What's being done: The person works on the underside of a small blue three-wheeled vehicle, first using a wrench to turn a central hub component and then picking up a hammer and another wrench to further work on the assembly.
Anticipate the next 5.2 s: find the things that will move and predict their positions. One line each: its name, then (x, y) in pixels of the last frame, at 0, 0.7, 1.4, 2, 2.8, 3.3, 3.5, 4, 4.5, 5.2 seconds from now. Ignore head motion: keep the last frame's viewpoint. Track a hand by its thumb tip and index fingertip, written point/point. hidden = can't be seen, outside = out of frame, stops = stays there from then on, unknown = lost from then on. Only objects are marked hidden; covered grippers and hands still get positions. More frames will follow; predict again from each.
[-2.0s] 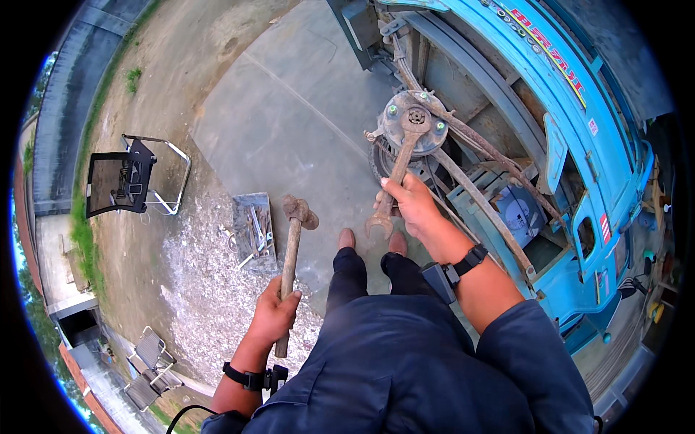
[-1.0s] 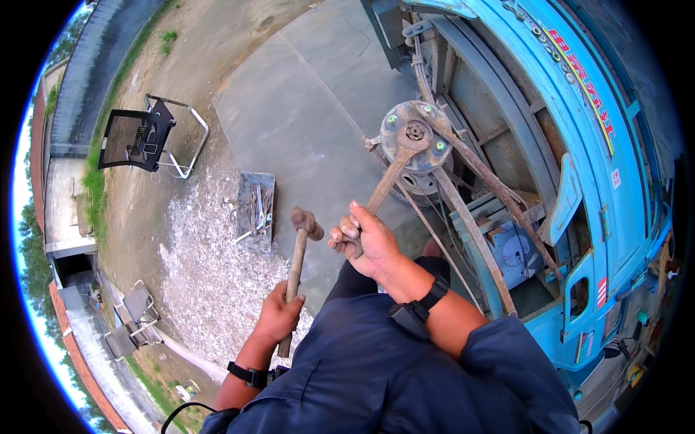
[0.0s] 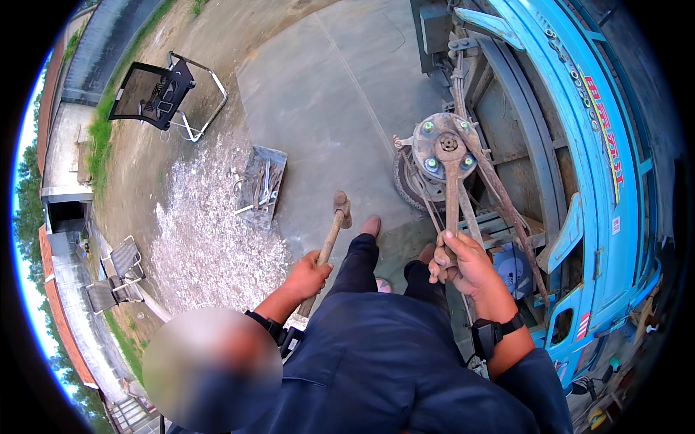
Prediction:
wooden-handled hammer: (329, 241) (315, 220) (329, 228) (325, 229) (303, 223) (303, 217) (296, 208) (282, 140) (269, 137) (265, 117)
large rusty open-end wrench: (452, 202) (457, 205) (456, 214) (417, 191) (378, 146) (384, 145) stops
left hand: (331, 266)/(327, 265) (316, 237)/(312, 238) (330, 244)/(327, 247) (328, 246)/(325, 250) (304, 239)/(300, 243) (304, 233)/(299, 236) (297, 223)/(292, 227) (250, 167)/(259, 142) (235, 161)/(248, 135) (234, 158)/(245, 132)
right hand: (449, 230)/(442, 244) (447, 238)/(446, 256) (453, 250)/(449, 252) (402, 222)/(401, 216) (363, 137)/(363, 139) (378, 134)/(373, 138) (378, 134)/(372, 138) (377, 134)/(373, 138) (376, 137)/(372, 139) (375, 140)/(367, 144)

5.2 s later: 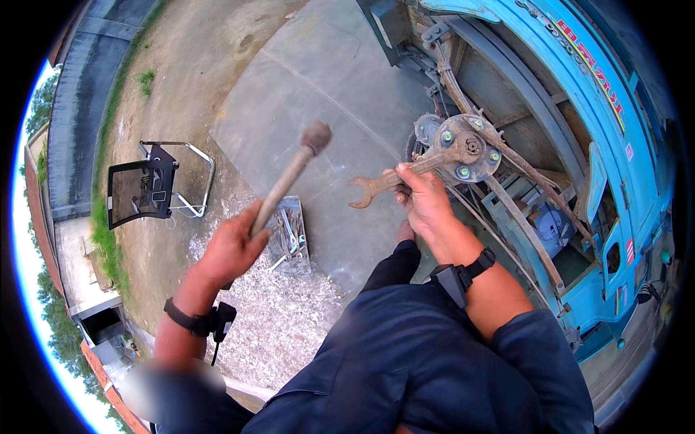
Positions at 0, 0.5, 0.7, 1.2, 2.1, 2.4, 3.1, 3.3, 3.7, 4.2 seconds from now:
wooden-handled hammer: (282, 187) (304, 227) (263, 201) (288, 232) (332, 279) (328, 287) (327, 296) (364, 307) (378, 305) (370, 303)
large rusty open-end wrench: (413, 170) (418, 177) (416, 178) (416, 182) (425, 192) (425, 191) (434, 198) (439, 202) (448, 205) (453, 203)
left hand: (270, 241)/(268, 210) (280, 268)/(279, 235) (265, 246)/(257, 218) (289, 285)/(283, 255) (328, 324)/(316, 296) (339, 327)/(324, 299) (355, 341)/(338, 318) (367, 346)/(352, 322) (380, 348)/(366, 321) (381, 339)/(366, 319)
right hand: (401, 168)/(393, 173) (401, 174)/(397, 180) (399, 174)/(395, 179) (402, 181)/(397, 188) (409, 194)/(405, 202) (411, 199)/(407, 205) (420, 210)/(415, 215) (427, 215)/(423, 222) (438, 217)/(436, 226) (453, 206)/(440, 235)

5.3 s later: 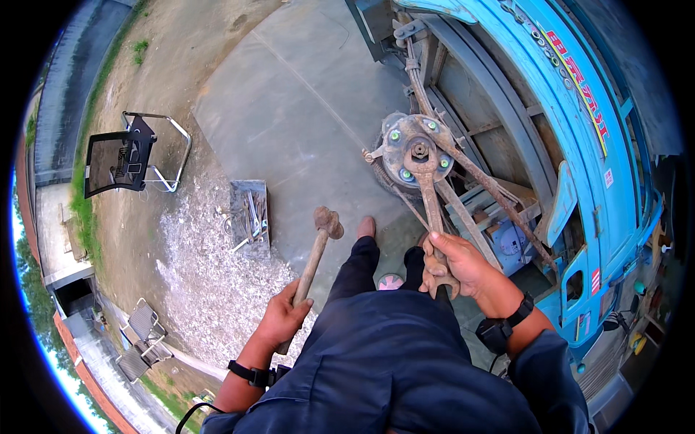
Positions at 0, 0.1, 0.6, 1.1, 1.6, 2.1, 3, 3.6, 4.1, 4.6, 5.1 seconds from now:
wooden-handled hammer: (311, 266) (309, 261) (295, 245) (288, 241) (292, 246) (310, 268) (312, 251) (308, 243) (308, 250) stops
large rusty open-end wrench: (432, 214) (434, 212) (413, 221) (379, 202) (384, 201) (406, 214) (457, 209) (406, 219) (374, 199) (392, 207) (392, 207)
left hand: (312, 303)/(306, 284) (309, 298)/(305, 279) (292, 281)/(290, 262) (283, 276)/(282, 257) (288, 281)/(286, 262) (307, 301)/(301, 283) (309, 283)/(307, 267) (303, 275)/(302, 261) (303, 283)/(301, 267) (303, 283)/(303, 267) (297, 278)/(298, 264)
right hand: (437, 229)/(429, 248) (438, 232)/(430, 252) (411, 239)/(392, 257) (370, 210)/(349, 217) (373, 209)/(355, 223) (399, 222)/(391, 243) (465, 229)/(466, 250) (400, 239)/(385, 252) (355, 212)/(341, 218) (379, 225)/(367, 233) (387, 218)/(371, 233)

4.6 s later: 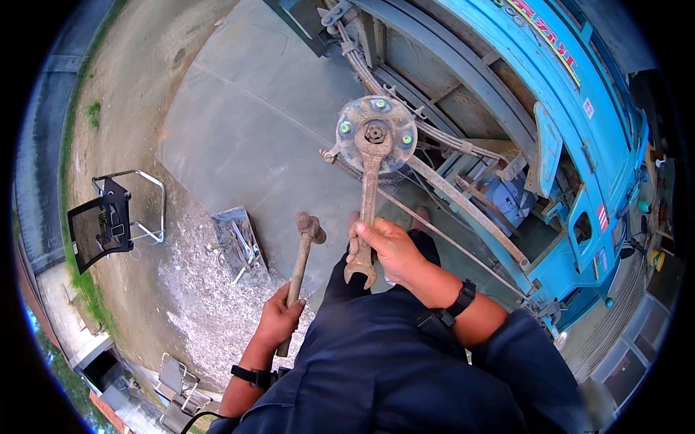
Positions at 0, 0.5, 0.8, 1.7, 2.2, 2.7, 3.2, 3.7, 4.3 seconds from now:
wooden-handled hammer: (299, 271) (285, 267) (286, 274) (307, 268) (297, 267) (300, 267) (298, 255) (282, 228) (260, 137)
large rusty open-end wrench: (368, 202) (369, 202) (398, 197) (375, 224) (357, 204) (406, 193) (424, 186) (432, 188) (415, 192)
left hand: (303, 303)/(299, 286) (296, 299)/(293, 284) (308, 307)/(305, 293) (321, 298)/(315, 284) (306, 294)/(302, 287) (309, 295)/(305, 290) (307, 274)/(304, 265) (275, 230)/(277, 227) (292, 225)/(289, 223)
right hand: (360, 224)/(351, 236) (367, 215)/(354, 235) (408, 212)/(394, 225) (371, 256)/(365, 247) (346, 234)/(345, 227) (415, 221)/(411, 221) (438, 209)/(433, 208) (438, 215)/(437, 207) (424, 213)/(418, 211)

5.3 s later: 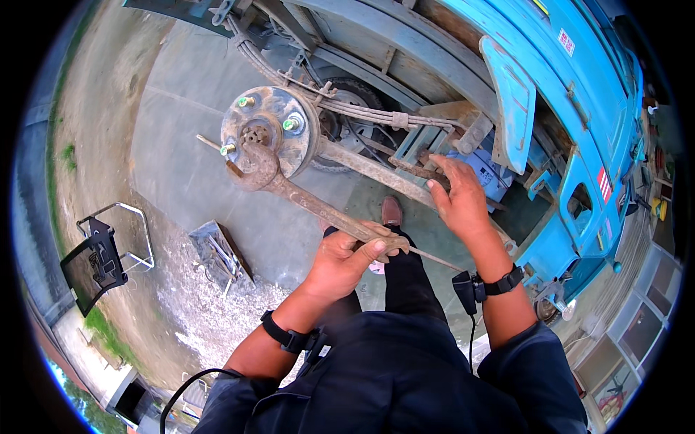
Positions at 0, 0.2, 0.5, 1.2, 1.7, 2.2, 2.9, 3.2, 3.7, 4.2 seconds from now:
large rusty open-end wrench: (315, 206) (330, 207) (316, 222) (370, 204) outside (581, 349) (357, 290) (363, 247) (245, 216) (162, 197)
long rusty pry bar: (418, 170) (407, 163) (458, 174) (599, 261) (603, 247) (473, 184) (383, 239) (381, 209) (330, 154) (237, 128)
left hand: (383, 243)/(391, 232) (389, 246)/(397, 241) (366, 268)/(373, 266) (341, 326)/(335, 297) (360, 408)/(335, 403) (300, 320)/(284, 277) (307, 344)/(296, 341) (329, 339)/(318, 313) (334, 296)/(335, 258) (188, 186)/(214, 162)
right hand: (432, 181)/(432, 161) (425, 180)/(426, 165) (454, 192)/(456, 176) unknown

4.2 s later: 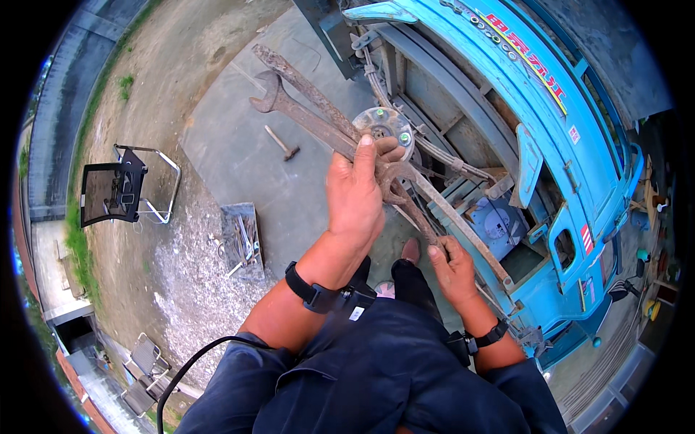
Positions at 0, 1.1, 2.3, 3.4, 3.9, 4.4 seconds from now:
large rusty open-end wrench: (329, 135) (299, 189) (307, 189) (323, 185) (326, 168) (345, 178)
long rusty pry bar: (347, 128) (458, 184) (464, 179) (458, 183) stops
left hand: (363, 136)/(373, 134) (316, 206)/(319, 205) (320, 211)/(322, 209) (314, 210)/(304, 200) (312, 188)/(304, 175) (334, 204)/(323, 195)
right hand: (429, 249)/(432, 241) (523, 256)/(528, 256) (526, 233)/(531, 237) (511, 234)/(516, 241) (506, 238)/(511, 245) (506, 239)/(512, 246)

